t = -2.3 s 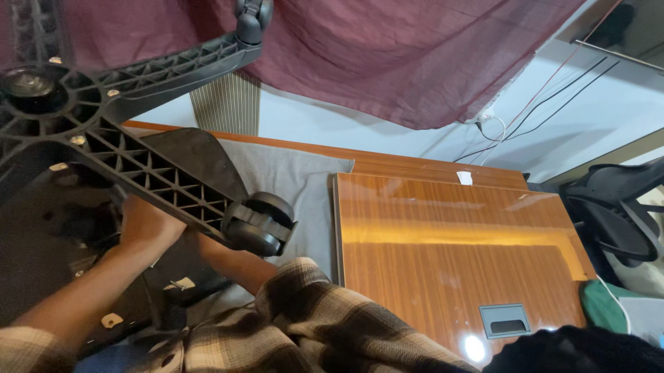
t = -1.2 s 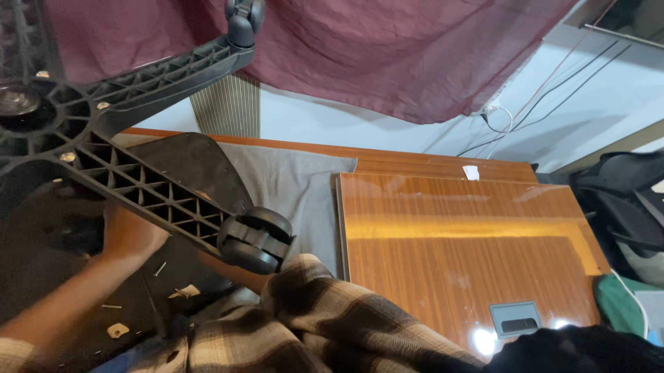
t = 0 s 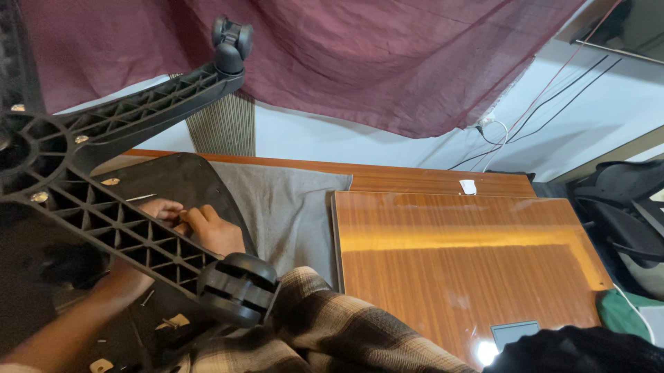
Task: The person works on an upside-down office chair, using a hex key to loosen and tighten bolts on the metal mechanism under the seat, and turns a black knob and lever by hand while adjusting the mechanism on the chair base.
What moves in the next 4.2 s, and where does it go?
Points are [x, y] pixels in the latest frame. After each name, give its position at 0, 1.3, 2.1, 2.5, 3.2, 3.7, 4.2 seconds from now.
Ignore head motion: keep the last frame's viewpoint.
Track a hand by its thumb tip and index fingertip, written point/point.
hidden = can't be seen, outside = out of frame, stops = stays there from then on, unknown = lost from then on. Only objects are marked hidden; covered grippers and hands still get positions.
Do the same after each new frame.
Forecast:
left hand: [176, 240]/[167, 210] [172, 239]/[166, 211] [174, 244]/[162, 217] [169, 241]/[154, 230] [183, 240]/[172, 216] [180, 243]/[169, 222] [171, 234]/[160, 227]
right hand: [179, 230]/[183, 216] [170, 236]/[168, 217] [239, 262]/[245, 255] [214, 254]/[219, 245] [181, 241]/[186, 230] [181, 247]/[186, 236] [186, 258]/[192, 246]

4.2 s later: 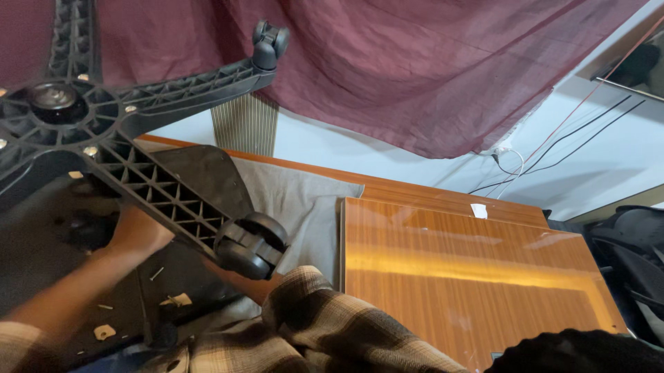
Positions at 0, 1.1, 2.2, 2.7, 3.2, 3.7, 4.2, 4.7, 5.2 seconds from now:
black-handled hex driver: hidden [88, 268] [32, 328] [74, 324] [64, 309] [94, 294] [119, 286] [126, 284] [128, 286]
left hand: [189, 214]/[180, 207] [112, 261]/[95, 246] [50, 322]/[37, 309] [87, 323]/[77, 309] [79, 308]/[64, 293] [113, 292]/[99, 270] [139, 288]/[128, 263] [147, 285]/[138, 261] [149, 286]/[143, 264]
right hand: [197, 244]/[204, 234] [244, 263]/[246, 258] [205, 282]/[205, 269] [192, 296]/[193, 294] [196, 297]/[200, 301] [190, 295]/[186, 296] [200, 291]/[182, 293] [193, 290]/[180, 294] [194, 292]/[180, 293]

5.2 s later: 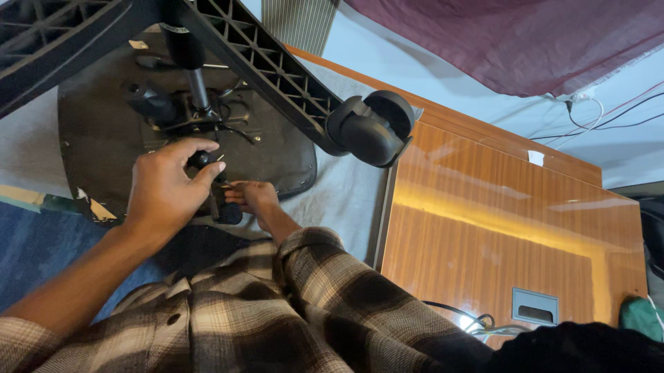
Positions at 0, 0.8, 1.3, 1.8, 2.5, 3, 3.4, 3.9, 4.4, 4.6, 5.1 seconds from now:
black-handled hex driver: [203, 162] [219, 157] [229, 162] [214, 163] [221, 174] [224, 174] [226, 173] [223, 175] [223, 169] [224, 167] [229, 165]
left hand: [223, 165]/[216, 142] [230, 173]/[239, 136] [236, 176]/[249, 137] [219, 178]/[200, 117] [231, 187]/[230, 171] [225, 197]/[232, 178] [226, 194]/[224, 192] [226, 203]/[224, 197] [232, 192]/[233, 173] [235, 190]/[237, 178] [229, 195]/[226, 188]
right hand: [244, 185]/[231, 184] [246, 186]/[233, 184] [232, 173]/[235, 142] [214, 168]/[208, 144] [212, 179]/[216, 162] [210, 183]/[213, 171] [226, 175]/[231, 156] [215, 174]/[222, 160] [210, 166]/[214, 159] [212, 164]/[221, 154] [217, 162]/[227, 152]

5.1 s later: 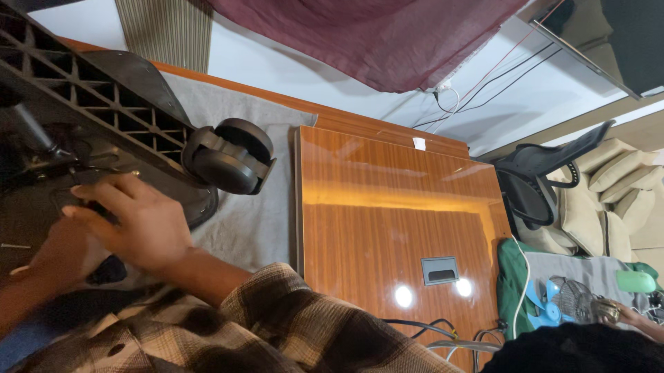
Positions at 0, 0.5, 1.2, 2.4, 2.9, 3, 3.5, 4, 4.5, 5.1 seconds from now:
black-handled hex driver: [98, 209] [79, 216] [81, 217] [68, 191] [102, 201] [107, 199] [111, 199] [105, 193] [91, 190] [103, 191]
left hand: [111, 242]/[105, 233] [112, 243]/[113, 228] [116, 237]/[112, 220] [83, 216]/[50, 132] [117, 221]/[70, 131] [124, 222]/[71, 124] [127, 216]/[89, 119] [112, 212]/[76, 119] [109, 202]/[70, 128] [138, 204]/[79, 116]
right hand: [68, 214]/[82, 198] [55, 226]/[63, 204] [46, 224]/[65, 208] [57, 199]/[49, 184] [75, 203]/[68, 186] [75, 202]/[76, 191] [83, 199]/[82, 185] [81, 195]/[84, 180] [83, 191]/[76, 174] [103, 202]/[89, 190]

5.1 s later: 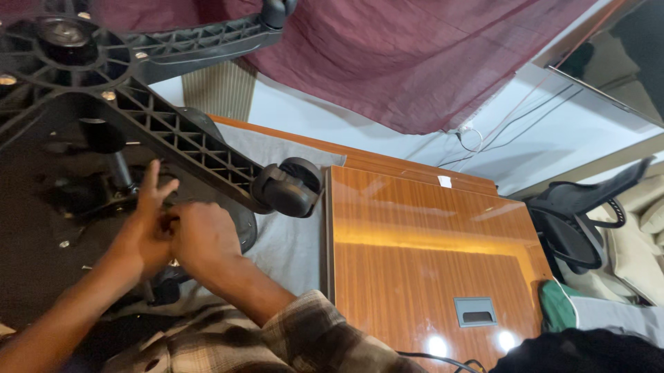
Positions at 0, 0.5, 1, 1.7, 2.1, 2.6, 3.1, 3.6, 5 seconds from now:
black-handled hex driver: [169, 223] [153, 228] [166, 228] [162, 224] [170, 227] [175, 227] [173, 230] [165, 232] [171, 234]
left hand: [194, 235]/[156, 161] [174, 233]/[146, 166] [178, 246]/[167, 180] [171, 241]/[150, 184] [180, 256]/[172, 199] [176, 249]/[183, 221] [167, 249]/[171, 213] [165, 245]/[163, 201] [175, 252]/[164, 190]
right hand: [171, 232]/[160, 221] [149, 230]/[142, 225] [165, 230]/[152, 217] [161, 229]/[183, 221] [163, 231]/[168, 216] [159, 229]/[173, 216] [152, 235]/[166, 221] [143, 235]/[153, 222] [158, 241]/[156, 227]

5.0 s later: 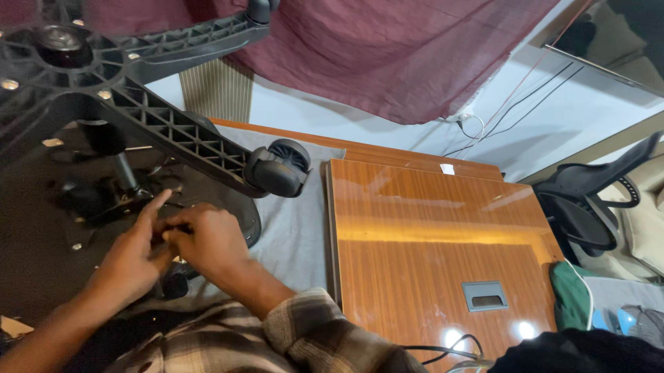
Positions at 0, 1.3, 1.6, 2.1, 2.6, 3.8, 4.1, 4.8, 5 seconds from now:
left hand: [182, 247]/[168, 188] [173, 239]/[159, 185] [174, 243]/[171, 208] [178, 249]/[176, 212] [177, 244]/[178, 210] [180, 244]/[158, 174] [180, 243]/[160, 200] [191, 239]/[146, 179] [178, 240]/[143, 199]
right hand: [164, 235]/[162, 223] [162, 232]/[172, 210] [164, 234]/[184, 230] [163, 234]/[180, 230] [166, 237]/[183, 229] [171, 229]/[159, 218] [168, 231]/[168, 220] [167, 229]/[161, 226] [167, 230]/[174, 226]

